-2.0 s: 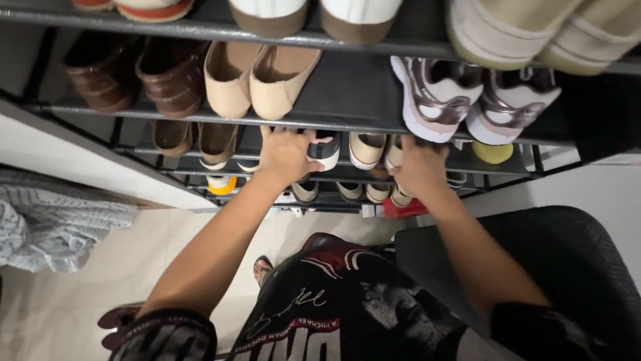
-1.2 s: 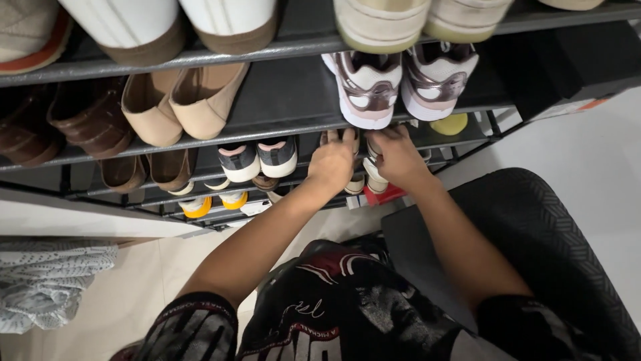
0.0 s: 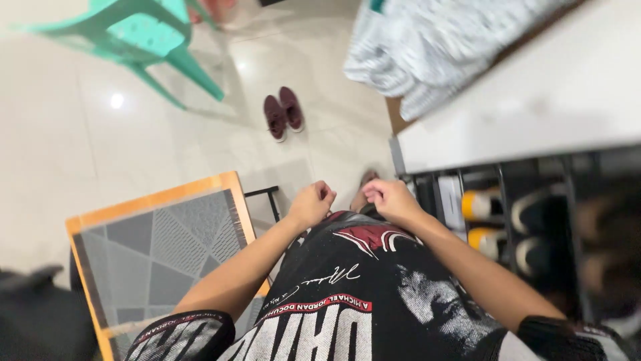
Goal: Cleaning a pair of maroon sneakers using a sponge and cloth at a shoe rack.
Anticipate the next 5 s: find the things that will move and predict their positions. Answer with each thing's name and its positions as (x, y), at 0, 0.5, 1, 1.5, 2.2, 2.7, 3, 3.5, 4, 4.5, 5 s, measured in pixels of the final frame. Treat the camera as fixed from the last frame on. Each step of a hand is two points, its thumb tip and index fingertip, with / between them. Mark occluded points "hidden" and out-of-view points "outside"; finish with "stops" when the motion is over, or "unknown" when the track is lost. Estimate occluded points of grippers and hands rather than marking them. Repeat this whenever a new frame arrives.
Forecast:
maroon sneaker: (274, 118) (274, 118) (274, 118) (274, 118) (247, 115) (275, 140) (308, 117) (258, 119) (314, 164) (355, 227) (423, 280)
maroon sneaker: (291, 109) (291, 109) (291, 109) (291, 109) (274, 120) (317, 144) (338, 140) (357, 202) (399, 317) outside outside
left hand: (335, 193)/(328, 200) (270, 166)/(266, 167) (256, 143)/(254, 139) (260, 122)/(261, 107) (262, 119)/(259, 114) (292, 152)/(301, 142) (311, 135)/(319, 121) (265, 123)/(271, 121) (311, 167)/(326, 158) (354, 239)/(364, 222) (419, 287)/(429, 278)
right hand: (373, 193)/(363, 191) (333, 175)/(328, 173) (299, 149)/(300, 149) (333, 156)/(337, 156) (331, 157)/(336, 157) (298, 152)/(301, 115) (317, 142)/(327, 129) (339, 212)/(348, 209) (381, 326)/(402, 336) outside outside

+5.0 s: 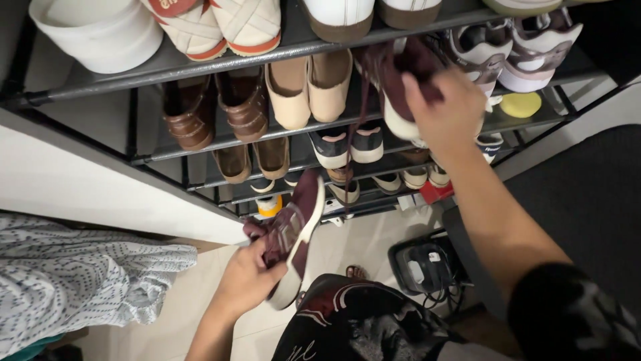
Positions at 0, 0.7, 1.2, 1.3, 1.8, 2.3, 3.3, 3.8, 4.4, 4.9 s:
maroon sneaker: (293, 236) (322, 212) (278, 215) (281, 214) (252, 251) (145, 286) (192, 218) (200, 182) (102, 233) (187, 276)
round yellow sponge: (521, 104) (517, 110) (519, 114) (520, 115) (262, 186) (157, 320) (243, 303) (267, 283) (182, 320) (249, 282)
left hand: (282, 268)/(277, 251) (322, 234)/(320, 226) (282, 237)/(283, 228) (283, 244)/(284, 237) (258, 293)/(254, 294) (157, 351)/(150, 349) (206, 273)/(218, 258) (196, 255)/(209, 234) (104, 318)/(134, 293) (201, 322)/(218, 326)
right hand: (408, 80)/(432, 88) (508, 119)/(527, 104) unknown

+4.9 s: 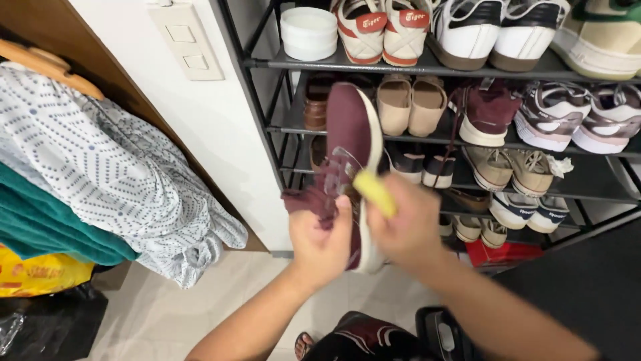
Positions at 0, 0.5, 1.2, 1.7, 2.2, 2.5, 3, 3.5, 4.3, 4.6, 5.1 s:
maroon sneaker: (346, 170) (370, 173) (365, 187) (334, 175) (318, 154) (334, 154) (333, 169) (329, 162) (358, 190) (356, 203) (308, 192)
round yellow sponge: (375, 193) (429, 96) (408, 128) (373, 171) (354, 246) (345, 223) (346, 254) (350, 259) (426, 210) (412, 220) (420, 223)
left hand: (349, 198)/(352, 210) (371, 216)/(377, 207) (364, 223)/(365, 220) (342, 202)/(345, 200) (330, 183)/(336, 198) (330, 177)/(338, 181) (311, 171)/(321, 177) (305, 175)/(317, 172) (317, 230)/(328, 222) (322, 225)/(336, 198) (257, 202)/(281, 177)
right hand: (373, 180)/(379, 180) (423, 119)/(430, 101) (401, 145)/(406, 133) (362, 192)/(365, 180) (357, 237)/(359, 218) (355, 235)/(349, 219) (343, 287)/(336, 268) (357, 254)/(345, 247) (418, 168)/(417, 168) (408, 181)/(418, 188) (421, 194)/(411, 217)

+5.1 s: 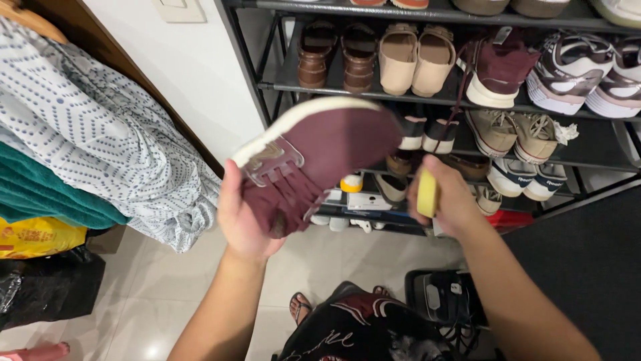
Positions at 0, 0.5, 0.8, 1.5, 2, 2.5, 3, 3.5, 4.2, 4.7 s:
maroon sneaker: (309, 158) (318, 194) (330, 200) (329, 199) (331, 206) (338, 218) (322, 176) (298, 174) (310, 178) (304, 176)
round yellow sponge: (427, 193) (445, 123) (451, 122) (395, 166) (443, 143) (468, 141) (439, 179) (382, 190) (381, 179) (371, 175)
left hand: (250, 170)/(277, 142) (362, 211)/(363, 198) (384, 228)/(390, 204) (378, 231)/(388, 221) (379, 245)/(390, 215) (376, 263)/(391, 235) (341, 200)/(341, 185) (354, 215)/(354, 210) (360, 226)/(362, 209) (357, 227)/(360, 203)
right hand: (430, 161)/(417, 186) (465, 134)/(453, 124) (443, 156)/(422, 151) (422, 161)/(407, 150) (440, 160)/(427, 151) (465, 146)/(458, 133) (445, 178)/(443, 159) (384, 185)/(367, 170) (383, 179)/(365, 170) (381, 184)/(361, 169)

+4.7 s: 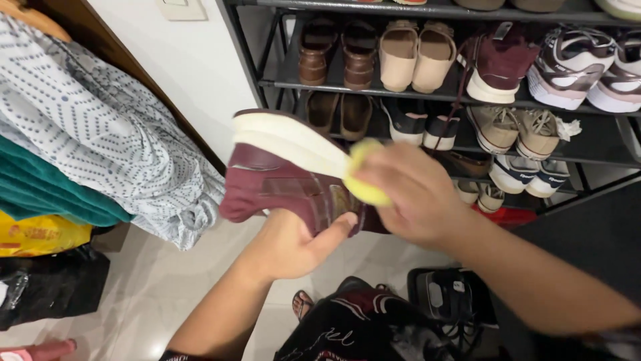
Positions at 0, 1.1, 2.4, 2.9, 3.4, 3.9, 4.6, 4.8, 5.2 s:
maroon sneaker: (301, 175) (306, 188) (340, 216) (329, 208) (326, 212) (355, 212) (350, 219) (350, 193) (335, 188)
round yellow sponge: (367, 174) (429, 188) (329, 167) (358, 193) (369, 212) (411, 184) (334, 184) (331, 215) (372, 202)
left hand: (353, 226)/(356, 203) (339, 221)/(339, 216) (385, 262)/(382, 259) (378, 252)/(377, 250) (375, 245)/(378, 244) (387, 254)/(382, 251) (371, 261)/(359, 263) (363, 253)/(371, 245) (356, 241)/(355, 236)
right hand: (377, 183)/(356, 168) (421, 204)/(413, 188) (341, 182)/(319, 167) (369, 199)/(353, 183) (377, 217)/(360, 199) (409, 187)/(407, 174) (356, 195)/(329, 180) (362, 221)/(326, 208) (401, 212)/(364, 199)

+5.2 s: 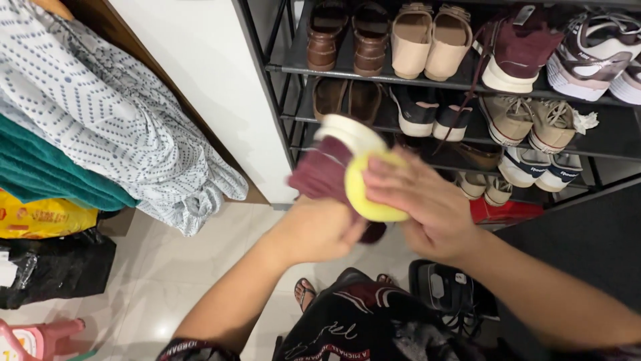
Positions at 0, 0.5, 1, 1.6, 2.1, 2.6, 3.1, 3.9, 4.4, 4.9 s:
maroon sneaker: (339, 172) (319, 192) (314, 199) (301, 176) (391, 112) (355, 88) (341, 67) (339, 84) (367, 75) (352, 98)
round yellow sponge: (377, 187) (366, 196) (329, 155) (383, 190) (509, 95) (415, 93) (363, 165) (376, 138) (386, 117) (354, 196)
left hand: (358, 227)/(357, 222) (352, 224)/(339, 228) (345, 223)/(323, 239) (335, 195)/(329, 203) (312, 134)/(359, 105) (298, 140)/(343, 87) (270, 127)/(324, 74) (274, 99)/(316, 70) (290, 126)/(334, 79) (283, 145)/(329, 96)
right hand: (406, 198)/(368, 183) (382, 202)/(366, 190) (348, 167)/(332, 149) (403, 198)/(384, 181) (492, 106)/(519, 89) (402, 97)/(418, 95) (366, 162)/(368, 144) (361, 171)/(361, 135) (415, 146)/(414, 103) (392, 197)/(362, 176)

